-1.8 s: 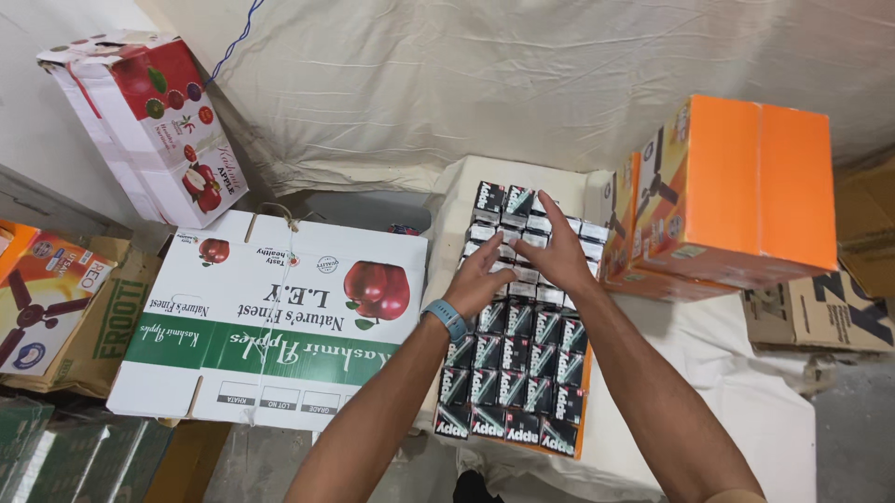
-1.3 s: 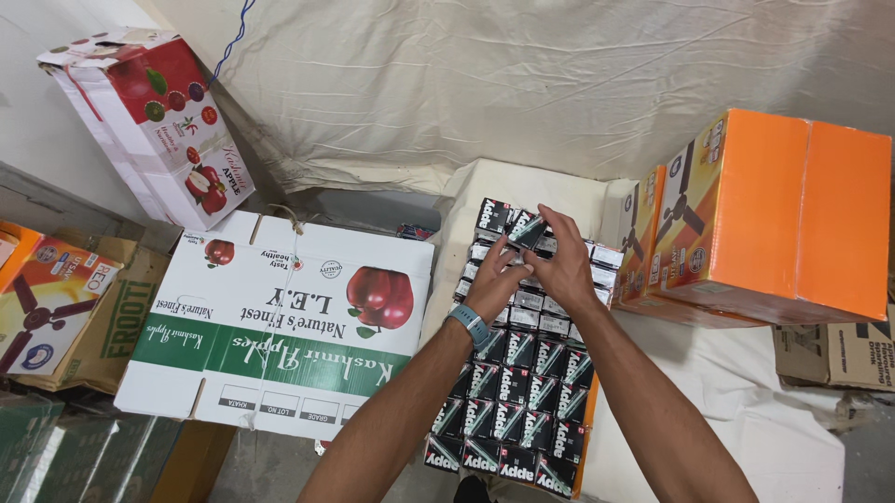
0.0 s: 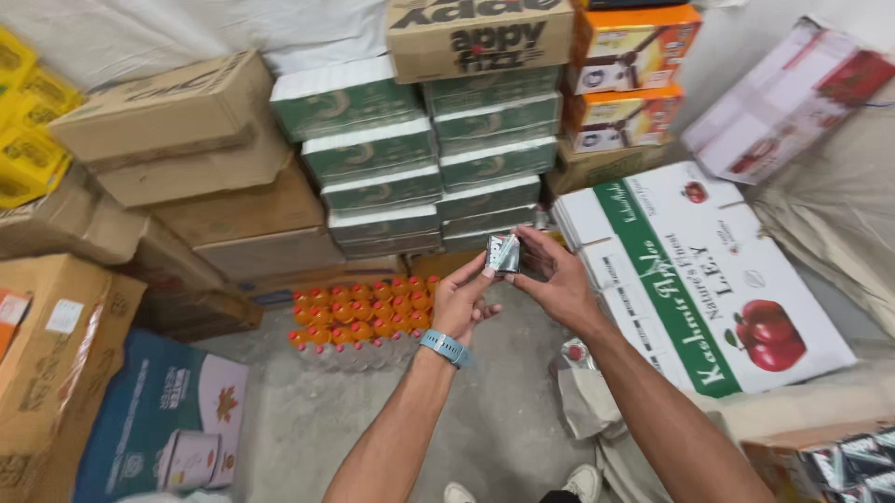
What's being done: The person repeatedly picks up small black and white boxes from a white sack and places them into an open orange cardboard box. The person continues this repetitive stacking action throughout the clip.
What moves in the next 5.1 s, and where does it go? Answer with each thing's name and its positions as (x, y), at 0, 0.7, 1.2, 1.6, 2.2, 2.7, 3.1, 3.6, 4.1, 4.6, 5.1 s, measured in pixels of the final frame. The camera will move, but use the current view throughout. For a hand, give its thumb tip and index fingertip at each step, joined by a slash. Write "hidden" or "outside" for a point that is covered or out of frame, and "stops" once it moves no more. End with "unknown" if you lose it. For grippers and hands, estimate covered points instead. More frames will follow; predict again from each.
small black Appy drink carton: (502, 253) (97, 334) outside outside outside outside stops
left hand: (494, 270)/(485, 255) (103, 355)/(99, 347) outside outside outside outside outside outside (206, 294)/(226, 237) (507, 384)/(556, 329) (790, 436)/(865, 410)
right hand: (504, 280)/(518, 226) (114, 353)/(84, 303) outside outside outside outside outside (46, 259)/(29, 223) (270, 289)/(287, 243) (627, 459)/(684, 417) outside

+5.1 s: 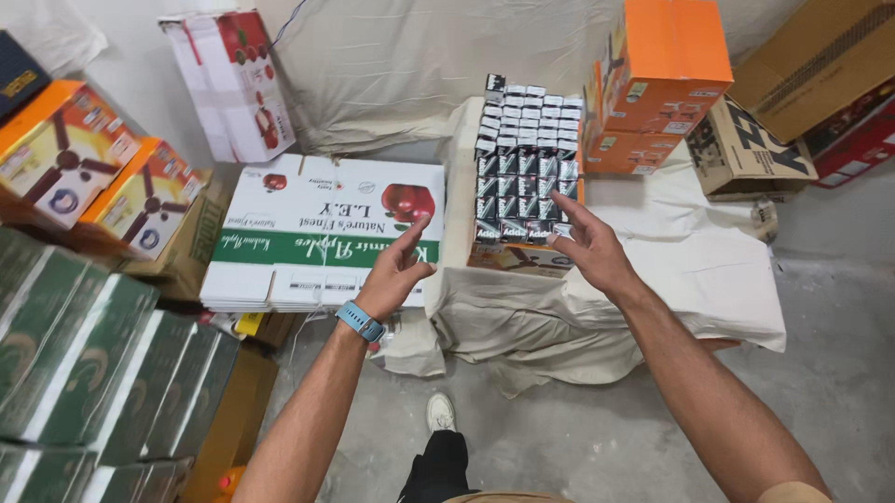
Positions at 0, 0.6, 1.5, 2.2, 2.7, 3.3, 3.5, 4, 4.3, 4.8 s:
small black Appy drink carton: (495, 84) (495, 84) (493, 84) (486, 95) (381, 135) outside outside outside hidden hidden
left hand: (432, 267)/(430, 215) (468, 162)/(468, 128) (488, 81)/(481, 95) (481, 108)/(464, 100) (383, 151)/(364, 142) outside outside outside unknown
right hand: (549, 239)/(554, 191) (540, 161)/(552, 128) (498, 101)/(495, 66) (485, 110)/(484, 72) (397, 150)/(376, 111) outside/(84, 490) outside unknown

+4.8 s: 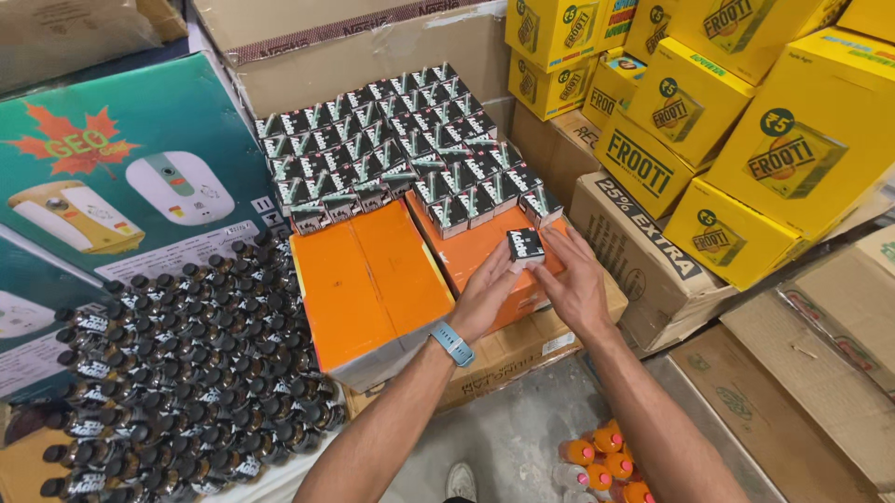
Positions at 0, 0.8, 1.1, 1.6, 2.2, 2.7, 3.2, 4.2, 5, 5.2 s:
small black Appy drink carton: (524, 247) (517, 219) (514, 219) (516, 227) stops
left hand: (523, 265)/(507, 238) (518, 242)/(499, 224) (517, 243)/(496, 225) (521, 258)/(522, 229) (574, 409)/(596, 346) outside unknown
right hand: (525, 266)/(539, 233) (532, 237)/(533, 219) (533, 233)/(551, 191) (558, 242)/(598, 189) (671, 438)/(700, 393) outside unknown

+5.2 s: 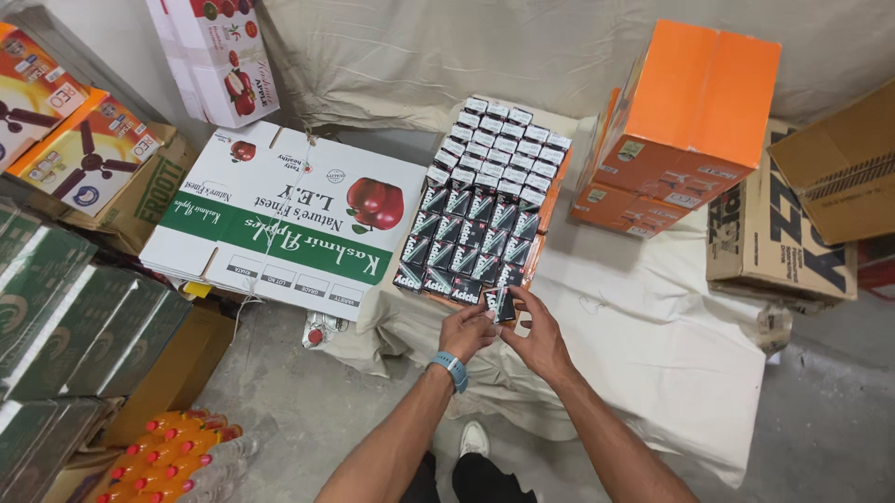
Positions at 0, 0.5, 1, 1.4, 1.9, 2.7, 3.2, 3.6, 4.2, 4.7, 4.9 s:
small black Appy drink carton: (499, 303) (402, 282) (125, 470) outside outside hidden hidden hidden hidden hidden hidden
left hand: (494, 314)/(487, 308) (395, 295)/(389, 283) (129, 490)/(124, 468) outside outside unknown
right hand: (501, 332)/(511, 288) (412, 310)/(415, 258) outside/(113, 442) outside outside unknown

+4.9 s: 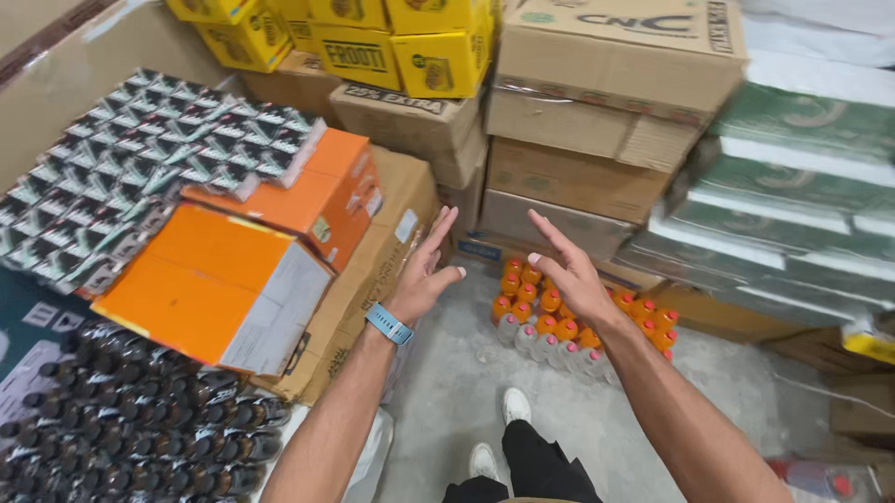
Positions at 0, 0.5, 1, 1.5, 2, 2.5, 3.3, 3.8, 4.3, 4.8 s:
small black Appy drink carton: hidden hidden outside outside outside outside outside outside (787, 435) (504, 306)
left hand: (462, 274)/(456, 211) (785, 432)/(821, 357) outside outside outside outside outside outside (784, 468)/(742, 402) (510, 331)/(477, 298)
right hand: (531, 259)/(531, 213) outside outside outside outside outside outside outside (797, 484)/(821, 408) (521, 338)/(516, 280)

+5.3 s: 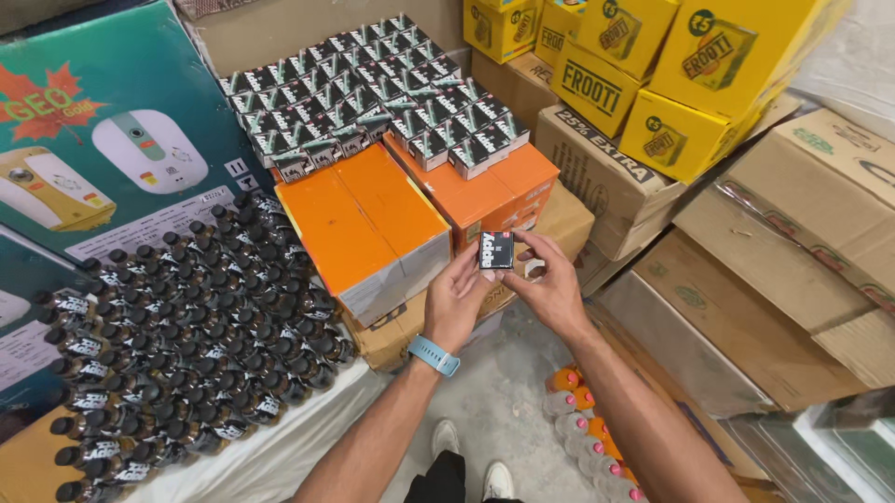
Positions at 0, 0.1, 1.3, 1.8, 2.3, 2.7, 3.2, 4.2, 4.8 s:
small black Appy drink carton: (496, 250) (479, 226) (440, 162) (446, 165) (446, 165) hidden hidden hidden hidden
left hand: (499, 273)/(480, 239) (480, 245)/(459, 216) (449, 215)/(436, 160) (510, 268)/(515, 209) (584, 435)/(626, 381) outside outside unknown
right hand: (499, 276)/(513, 231) (481, 251)/(493, 206) (481, 178)/(486, 142) (559, 232)/(569, 192) (651, 461)/(696, 419) outside unknown

